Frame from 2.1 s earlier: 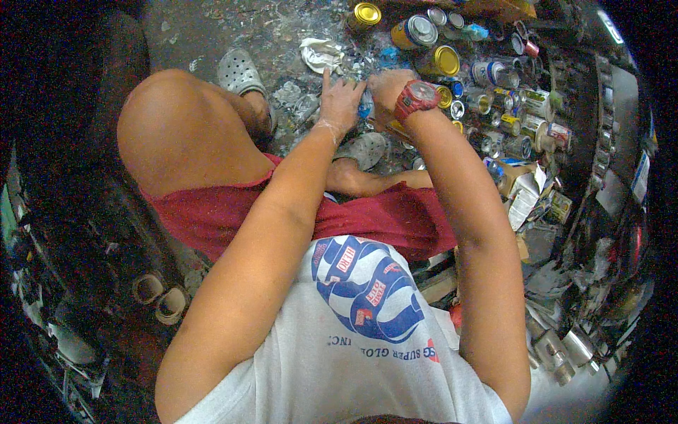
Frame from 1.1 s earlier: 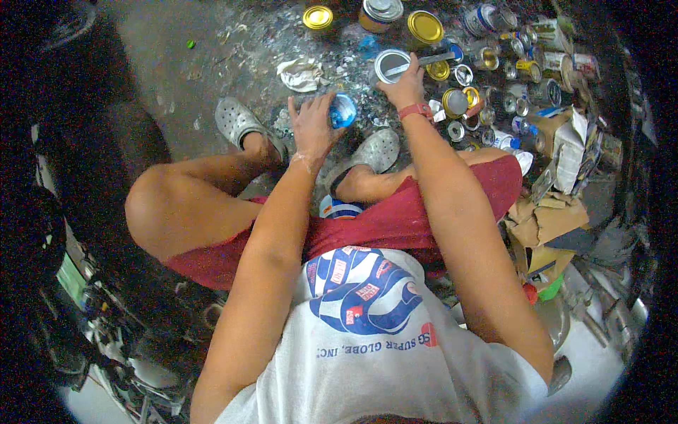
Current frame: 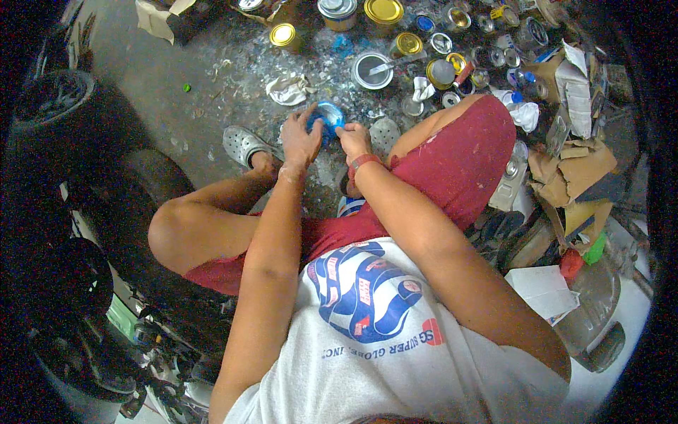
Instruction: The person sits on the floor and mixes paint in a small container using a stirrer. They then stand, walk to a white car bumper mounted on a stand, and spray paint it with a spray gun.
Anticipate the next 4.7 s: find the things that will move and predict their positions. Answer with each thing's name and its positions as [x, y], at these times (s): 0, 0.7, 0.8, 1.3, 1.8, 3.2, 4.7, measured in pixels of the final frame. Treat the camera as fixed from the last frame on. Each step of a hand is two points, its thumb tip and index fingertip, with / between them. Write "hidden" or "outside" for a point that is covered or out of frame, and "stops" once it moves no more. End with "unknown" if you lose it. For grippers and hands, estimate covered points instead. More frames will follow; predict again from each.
blue straining cloth: [327, 119] [332, 122] [336, 118] [336, 131] [354, 110] [401, 103] hidden
spray gun with metal cup: [323, 123] [323, 123] [322, 120] [322, 119] [330, 111] [257, 109] hidden
round spray gun cup lid: [441, 72] [441, 72] [441, 72] [441, 72] [441, 72] [446, 85] hidden
left hand: [321, 125]/[310, 102] [333, 131]/[315, 104] [325, 127]/[312, 105] [319, 132]/[304, 117] [324, 123]/[311, 112] [243, 120]/[238, 110] unknown
right hand: [335, 127]/[343, 126] [335, 120]/[341, 128] [331, 121]/[344, 127] [336, 131]/[341, 132] [351, 103]/[363, 96] [450, 101]/[451, 75] unknown

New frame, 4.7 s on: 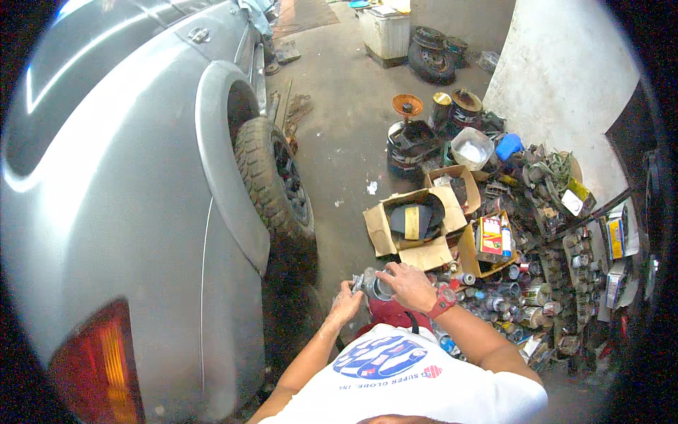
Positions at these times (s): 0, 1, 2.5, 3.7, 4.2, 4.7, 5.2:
spray gun with metal cup: [367, 283] [314, 113] [300, 25] [290, 8] [285, 6] [278, 9] [274, 15]
round spray gun cup lid: [385, 285] [319, 97] [305, 28] [294, 10] [288, 8] [281, 9] [277, 13]
left hand: [360, 291]/[350, 284] [310, 112]/[305, 117] [297, 25]/[295, 28] [289, 7]/[287, 10] [284, 6]/[282, 8] [277, 8]/[275, 11] [273, 14]/[271, 17]
right hand: [393, 293]/[379, 273] [324, 96]/[314, 89] [361, 53]/[368, 57] [334, 19]/[338, 22] [327, 12]/[331, 13] [298, 2]/[300, 3] [288, 19]/[290, 20]

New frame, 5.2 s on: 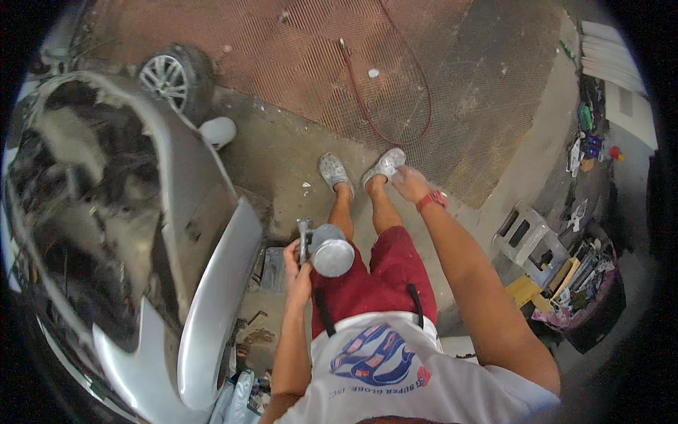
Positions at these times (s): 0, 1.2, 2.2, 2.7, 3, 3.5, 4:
spray gun with metal cup: [318, 246] [332, 204] hidden hidden hidden hidden hidden
round spray gun cup lid: [334, 258] [346, 203] hidden hidden hidden hidden hidden
red air hose: [400, 144] [512, 93] [551, 11] hidden hidden hidden hidden
left hand: [310, 261]/[299, 242] [334, 218]/[315, 197] unknown
right hand: [391, 181]/[399, 167] [530, 113]/[525, 119] [612, 85]/[611, 86] unknown

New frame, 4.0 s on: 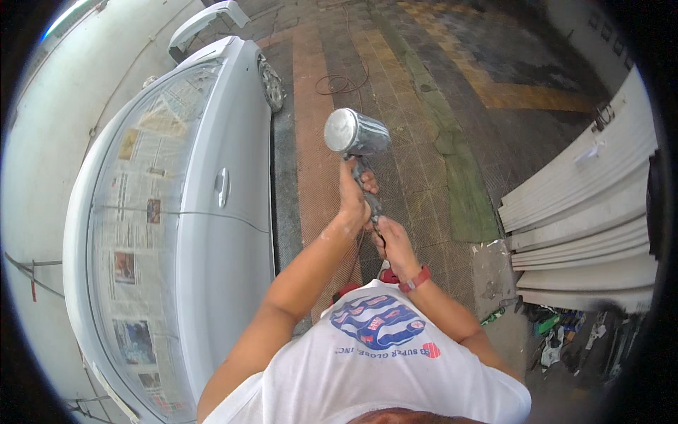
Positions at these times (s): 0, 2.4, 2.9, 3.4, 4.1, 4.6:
spray gun with metal cup: [358, 148] [367, 27] outside outside outside outside
round spray gun cup lid: [340, 129] [371, 24] outside outside outside outside
red air hose: [381, 249] [344, 26] [349, 11] outside outside outside
left hand: [350, 160]/[359, 164] outside unknown
right hand: [380, 217]/[370, 228] [357, 31]/[366, 30] [346, 3]/[352, 2] outside outside outside

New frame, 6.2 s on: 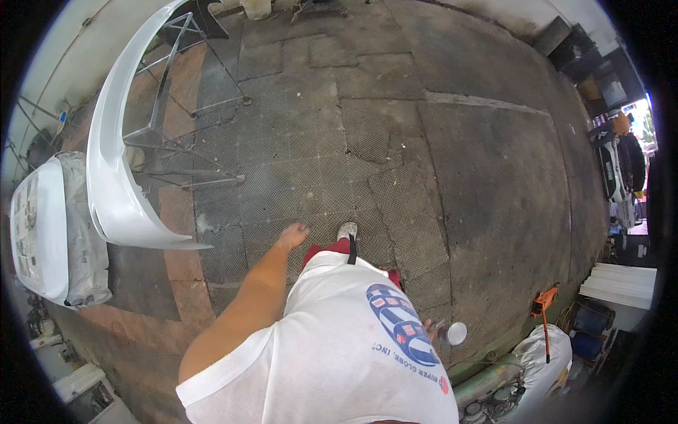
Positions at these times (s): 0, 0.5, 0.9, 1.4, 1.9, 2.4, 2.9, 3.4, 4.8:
spray gun with metal cup: [446, 332] [480, 236] [527, 131] outside outside outside outside outside outside
round spray gun cup lid: [457, 334] [486, 233] [531, 122] outside outside outside outside outside outside
red air hose: hidden hidden hidden [480, 61] outside outside outside hidden outside
left hand: [308, 231]/[302, 227] [318, 173]/[312, 178] [354, 173]/[344, 179] [329, 134]/[322, 144] [273, 73]/[269, 83] [303, 75]/[304, 85] [280, 56]/[280, 65] [232, 28]/[234, 36] outside
right hand: [423, 322]/[438, 327] [457, 242]/[467, 238] [520, 145]/[522, 135] [467, 8]/outside outside outside outside outside outside

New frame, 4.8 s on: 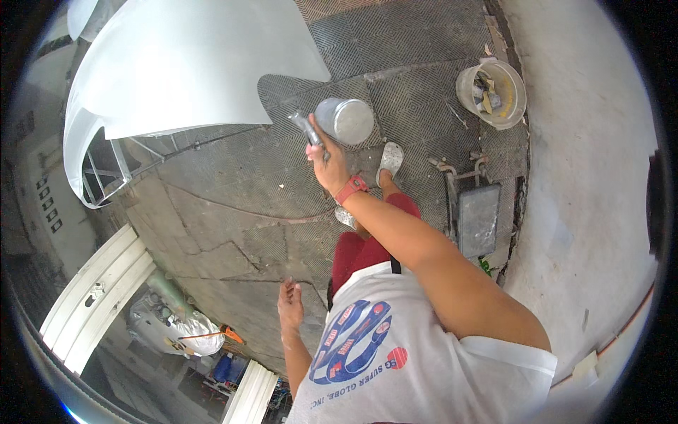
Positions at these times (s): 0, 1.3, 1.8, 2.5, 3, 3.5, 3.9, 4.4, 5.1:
spray gun with metal cup: [323, 125] [328, 192] [428, 55] hidden hidden hidden hidden outside [321, 1]
round spray gun cup lid: [354, 122] [386, 169] [491, 52] hidden hidden hidden hidden hidden outside
red air hose: [275, 217] [337, 287] [384, 216] [453, 36] outside outside hidden hidden outside
left hand: [298, 286]/[289, 279] [321, 244]/[336, 231] [369, 153]/[405, 162] [420, 208]/[412, 206] [456, 93]/[459, 109] [508, 5]/[509, 14] outside unknown
right hand: [311, 143]/[313, 116] [318, 222]/[312, 185] [407, 63]/[410, 43] unknown

